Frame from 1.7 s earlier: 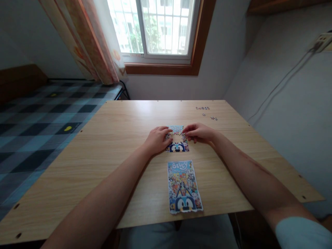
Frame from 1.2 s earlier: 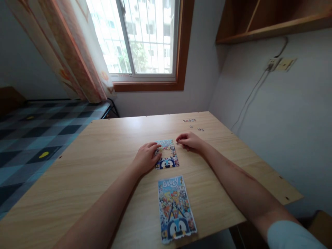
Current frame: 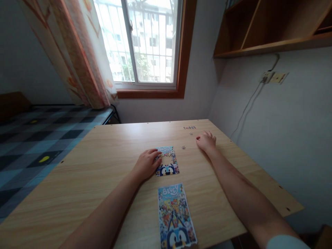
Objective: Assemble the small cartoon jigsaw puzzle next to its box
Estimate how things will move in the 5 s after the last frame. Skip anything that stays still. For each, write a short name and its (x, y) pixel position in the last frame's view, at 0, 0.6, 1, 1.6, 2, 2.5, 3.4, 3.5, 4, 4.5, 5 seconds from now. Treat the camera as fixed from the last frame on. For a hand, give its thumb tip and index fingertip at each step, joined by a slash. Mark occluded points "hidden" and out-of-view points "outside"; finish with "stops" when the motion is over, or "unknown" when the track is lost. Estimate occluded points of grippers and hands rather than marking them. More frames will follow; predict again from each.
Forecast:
small jigsaw piece: (198, 139) (176, 151) (165, 164) (166, 164) (166, 164) hidden hidden hidden hidden hidden hidden
left hand: (160, 159)/(162, 154) (166, 169)/(164, 154) (166, 170)/(165, 155) (168, 169)/(165, 155) (167, 169)/(165, 154) (166, 164)/(164, 154) (165, 166)/(166, 161) (165, 165)/(166, 161) (163, 159)/(164, 157) (155, 151)/(157, 150) (155, 153)/(158, 151)
right hand: (198, 140)/(197, 139) (176, 150)/(177, 149) (165, 164)/(165, 164) (166, 164)/(166, 164) (167, 164)/(166, 160) (188, 135)/(185, 137) (182, 143)/(181, 144) (182, 143)/(181, 144) (190, 134)/(188, 129) (188, 130)/(189, 130) (187, 133)/(187, 132)

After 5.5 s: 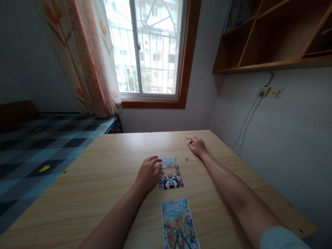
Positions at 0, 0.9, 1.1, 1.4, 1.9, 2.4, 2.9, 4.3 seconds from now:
small jigsaw piece: (187, 159) (187, 159) (187, 159) (187, 159) (187, 159) (187, 159) (187, 159) (181, 163)
small jigsaw piece: (189, 144) (171, 168) (170, 169) (170, 171) (169, 172) (171, 171) hidden hidden
left hand: (159, 164)/(162, 162) (170, 178)/(166, 158) (170, 180)/(167, 159) (170, 180)/(168, 161) (171, 180)/(168, 161) (172, 180)/(169, 162) (173, 178)/(171, 175) (172, 179)/(169, 165)
right hand: (189, 145)/(189, 145) (173, 169)/(171, 168) (173, 169)/(170, 169) (173, 170)/(169, 170) (172, 171)/(169, 171) (173, 171)/(170, 171) (190, 159)/(190, 155) (181, 163)/(181, 162)

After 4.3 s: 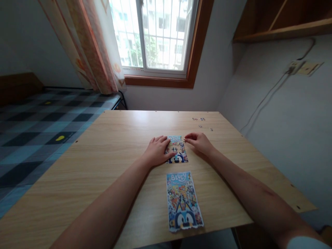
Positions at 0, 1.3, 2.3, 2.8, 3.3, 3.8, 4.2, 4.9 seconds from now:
small jigsaw piece: (185, 140) (177, 143) (175, 147) (175, 145) hidden hidden hidden hidden
left hand: (175, 154)/(172, 142) (176, 155)/(173, 142) (176, 155)/(173, 142) (176, 155)/(173, 142) (176, 156)/(176, 146) (166, 141)/(166, 135) (156, 141)/(161, 141) (156, 144)/(159, 146)
right hand: (185, 141)/(184, 140) (178, 143)/(176, 143) (181, 147)/(174, 148) (183, 144)/(175, 145) (191, 136)/(186, 137) (193, 136)/(188, 136) (192, 136)/(188, 136) (195, 139)/(190, 139)

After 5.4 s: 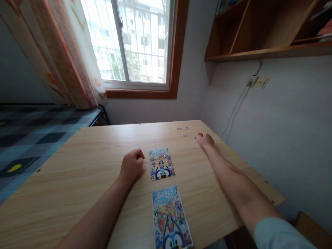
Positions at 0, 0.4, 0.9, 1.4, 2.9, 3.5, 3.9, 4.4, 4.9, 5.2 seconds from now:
small jigsaw piece: (196, 138) (195, 138) (190, 141) (166, 165) (163, 159) (164, 160) (164, 160) hidden hidden hidden
left hand: (140, 159)/(143, 160) (140, 159)/(144, 161) (145, 161)/(150, 163) (166, 167)/(164, 162) (162, 168)/(161, 164) (164, 168)/(162, 164) (163, 167)/(162, 164) (163, 167)/(161, 164) (163, 167)/(161, 163) (162, 166)/(161, 159)
right hand: (201, 136)/(199, 134) (196, 139)/(196, 138) (190, 141)/(190, 140) (167, 166)/(170, 162) (165, 159)/(166, 159) (166, 160)/(167, 160) (166, 159)/(169, 159) (168, 155)/(171, 156) (171, 148)/(173, 151) (172, 147)/(174, 150)

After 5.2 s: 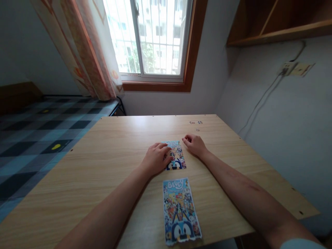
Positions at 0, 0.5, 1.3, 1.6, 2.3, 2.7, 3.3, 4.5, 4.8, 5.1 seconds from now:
left hand: (172, 157)/(172, 150) (172, 157)/(170, 146) (169, 160)/(168, 147) (169, 160)/(168, 147) (168, 159)/(168, 147) (169, 160)/(168, 147) (172, 157)/(171, 146) (154, 141)/(156, 138) stops
right hand: (183, 139)/(185, 143) (182, 140)/(184, 144) (181, 141)/(184, 146) (181, 141)/(184, 146) (182, 142)/(184, 147) (181, 141)/(184, 146) (183, 141)/(185, 144) (196, 131)/(197, 130) stops

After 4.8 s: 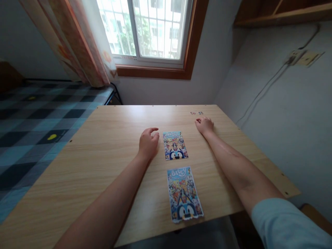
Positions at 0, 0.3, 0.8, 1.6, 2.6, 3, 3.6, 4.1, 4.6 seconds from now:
small jigsaw piece: (197, 121) (197, 123) (197, 124) (183, 141) (184, 144) (182, 147) (180, 146) (180, 144) (178, 145)
left hand: (157, 133)/(158, 130) (157, 133)/(159, 130) (158, 133)/(159, 130) (171, 142)/(174, 140) (181, 148)/(182, 145) (182, 148)/(182, 146) (176, 148)/(176, 145) stops
right hand: (196, 121)/(196, 121) (197, 122)/(197, 122) (197, 123)/(198, 124) (185, 148)/(182, 142) (185, 146)/(185, 144) (185, 150)/(183, 150) (183, 147)/(180, 149) (183, 145)/(180, 146) (181, 146)/(178, 147)

